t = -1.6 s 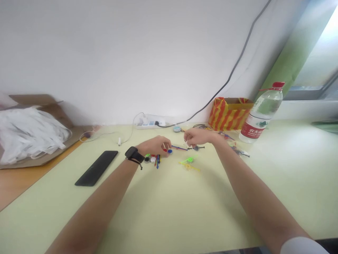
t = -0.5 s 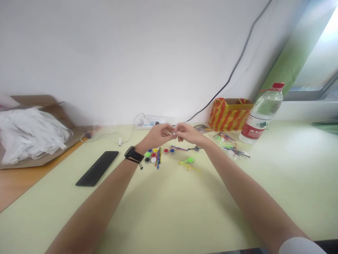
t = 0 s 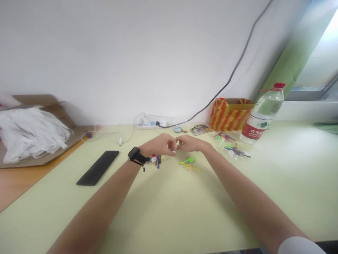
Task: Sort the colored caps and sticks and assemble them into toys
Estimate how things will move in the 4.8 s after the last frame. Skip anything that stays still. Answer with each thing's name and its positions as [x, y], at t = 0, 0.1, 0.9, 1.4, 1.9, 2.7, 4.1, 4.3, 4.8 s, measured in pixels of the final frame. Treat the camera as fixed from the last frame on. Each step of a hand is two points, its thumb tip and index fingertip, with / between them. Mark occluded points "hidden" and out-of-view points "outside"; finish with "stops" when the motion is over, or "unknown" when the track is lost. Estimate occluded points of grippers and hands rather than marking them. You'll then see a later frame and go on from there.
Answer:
white cap: [171, 140] [171, 142] [166, 155] [166, 155] [166, 155] [166, 155] [166, 155] [166, 155] hidden
white stick: [178, 138] [179, 139] [182, 152] [182, 152] [182, 152] [182, 152] [182, 152] [182, 152] hidden
green cap: [191, 160] [191, 160] hidden hidden [172, 154] stops
green stick: [185, 162] [185, 162] [180, 145] [180, 147] stops
black cap: [197, 148] [197, 148] [197, 148] [197, 148] [197, 148] [196, 149] [178, 129] [178, 129] [172, 147]
black stick: [201, 147] [201, 147] [201, 147] [201, 147] [201, 147] [191, 148] hidden [177, 125] [182, 136]
left hand: [175, 154]/[174, 153] [173, 159]/[174, 157] [175, 147]/[172, 143] [178, 140]/[178, 140] [173, 162]/[173, 159] [165, 159]/[168, 150] [179, 132]/[181, 128] [179, 132]/[182, 129] [181, 149]/[177, 149]
right hand: [180, 147]/[175, 146] [182, 147]/[179, 147] [185, 147]/[185, 145] [180, 135]/[179, 136] [184, 145]/[181, 142] [201, 153]/[198, 150] [179, 129]/[178, 126] [180, 132]/[178, 130] [180, 139]/[178, 140]

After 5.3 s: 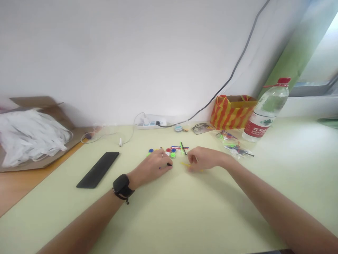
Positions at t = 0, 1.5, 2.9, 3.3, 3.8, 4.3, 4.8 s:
green stick: [182, 149] [182, 149] hidden hidden [179, 168] stops
black stick: [183, 148] [183, 148] [177, 147] [185, 164] [181, 166] stops
yellow cap: [188, 166] [179, 168] [173, 162] [173, 162] hidden hidden hidden
yellow stick: [185, 164] [180, 173] hidden hidden hidden hidden hidden
left hand: [172, 166]/[173, 168] [178, 173]/[181, 170] [178, 172]/[181, 154] [177, 170]/[180, 153] [181, 176]/[183, 165] [177, 176]/[181, 171] [180, 175]/[186, 168]
right hand: [190, 171]/[194, 165] [183, 171]/[181, 167] [183, 149]/[177, 150] [183, 165]/[180, 167] [185, 167]/[178, 164] [184, 166]/[174, 161] [186, 165]/[176, 156]

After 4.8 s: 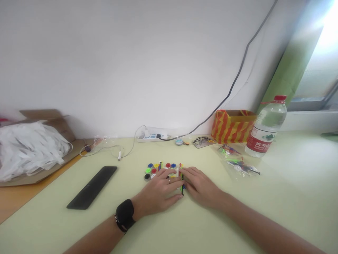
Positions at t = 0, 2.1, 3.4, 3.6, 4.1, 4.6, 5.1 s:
green stick: [182, 189] [182, 179] stops
black stick: [183, 186] [181, 171] hidden hidden hidden hidden hidden
clear plastic bag: [242, 168] [242, 168] [232, 173] [213, 170] [196, 166] [201, 160] [205, 148]
black cap and stick toy: hidden hidden hidden hidden [200, 158] [206, 160] [213, 169]
left hand: [181, 195]/[187, 187] [181, 187]/[185, 188] [201, 176]/[203, 163] [209, 158]/[208, 144] [195, 152]/[192, 152] [188, 162]/[188, 159] [180, 168]/[183, 164]
right hand: [187, 183]/[177, 172] [323, 231]/[301, 212] [241, 175]/[246, 170] [222, 166]/[222, 160] [204, 154]/[201, 152] [209, 154]/[207, 153] [212, 147]/[211, 148]

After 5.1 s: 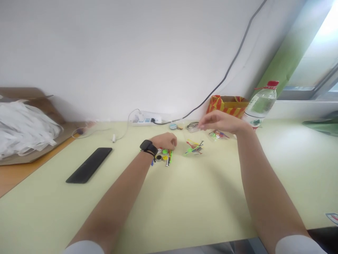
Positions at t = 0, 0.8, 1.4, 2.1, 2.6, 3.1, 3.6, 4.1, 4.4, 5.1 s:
clear plastic bag: [194, 130] [202, 132] hidden hidden hidden hidden hidden hidden hidden hidden
green cap: hidden [183, 159] [182, 147] [182, 130] [180, 136] [178, 143] [176, 148] stops
green stick: hidden hidden hidden [187, 133] [180, 143] [188, 136] [192, 146] stops
blue cap: hidden [193, 154] [193, 154] [193, 154] [193, 154] [193, 154] [193, 154] [187, 138] [186, 130] [185, 131]
blue stick: hidden [191, 149] [191, 149] [191, 149] [191, 149] [191, 149] [191, 149] [184, 134] [186, 137] [188, 133]
black cap and stick toy: [201, 150] [210, 164] stops
left hand: [172, 150]/[175, 147] [182, 149]/[182, 144] [185, 160]/[185, 157] [183, 134]/[185, 128] [184, 142]/[183, 139] [187, 152]/[186, 148] [178, 152]/[179, 150] [183, 136]/[184, 133] [189, 135]/[189, 128] [186, 135]/[189, 132]
right hand: [201, 129]/[201, 131] [194, 122]/[192, 116] [198, 160]/[196, 157] [181, 129]/[180, 129] [181, 140]/[181, 137] [190, 141]/[188, 141] [196, 149]/[189, 150] [189, 142]/[189, 142] [187, 133]/[188, 133] [187, 133]/[186, 134]

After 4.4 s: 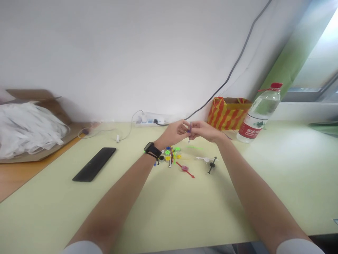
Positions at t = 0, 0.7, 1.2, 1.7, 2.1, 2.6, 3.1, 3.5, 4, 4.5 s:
blue cap: [189, 131] [188, 132] [187, 143] [186, 151] stops
blue stick: [189, 138] [191, 134] [192, 133] [193, 143] stops
yellow cap: [178, 157] [178, 157] [178, 157] [178, 157] [180, 148] [181, 137] [182, 127] [182, 126] [184, 143] [185, 157]
yellow stick: [184, 158] [184, 158] [184, 158] [184, 158] [185, 148] [186, 135] [187, 122] [185, 122] [188, 125] [191, 143]
left hand: [191, 136]/[191, 129] [188, 136]/[191, 133] [189, 145]/[189, 145] [177, 149]/[180, 145] [180, 151]/[181, 149] [178, 155]/[180, 154] [182, 124]/[183, 125] [185, 130]/[183, 126] [185, 135]/[185, 134] [186, 164]/[186, 160]
right hand: [189, 134]/[190, 134] [190, 134]/[189, 135] [191, 139]/[190, 138] [195, 142]/[195, 141] [188, 154]/[187, 152] [190, 145]/[188, 144] [183, 124]/[183, 128] [182, 128]/[184, 128] [187, 131]/[186, 133] [192, 147]/[190, 143]

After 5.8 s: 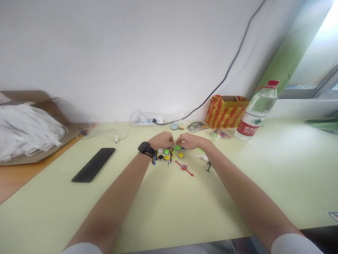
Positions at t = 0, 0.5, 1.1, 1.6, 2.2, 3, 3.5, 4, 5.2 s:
red cap: [184, 167] [184, 167] [184, 167] hidden hidden [190, 145] [192, 149] [187, 153] [183, 150]
red stick: [189, 172] [189, 172] [189, 172] [190, 172] [192, 146] [190, 140] [192, 142] hidden [193, 149]
left hand: [174, 146]/[172, 146] [173, 145]/[170, 146] [175, 149]/[175, 146] [176, 146]/[178, 144] [180, 152]/[181, 150] [192, 147]/[195, 145] [193, 151]/[194, 151] [189, 154]/[189, 157] [185, 148]/[190, 139]
right hand: [181, 146]/[179, 149] [181, 148]/[175, 149] [183, 155]/[179, 156] [182, 167]/[187, 167] [192, 143]/[199, 150] [192, 142]/[189, 142] [194, 148]/[192, 146] [200, 148]/[198, 144] [196, 145]/[198, 147]

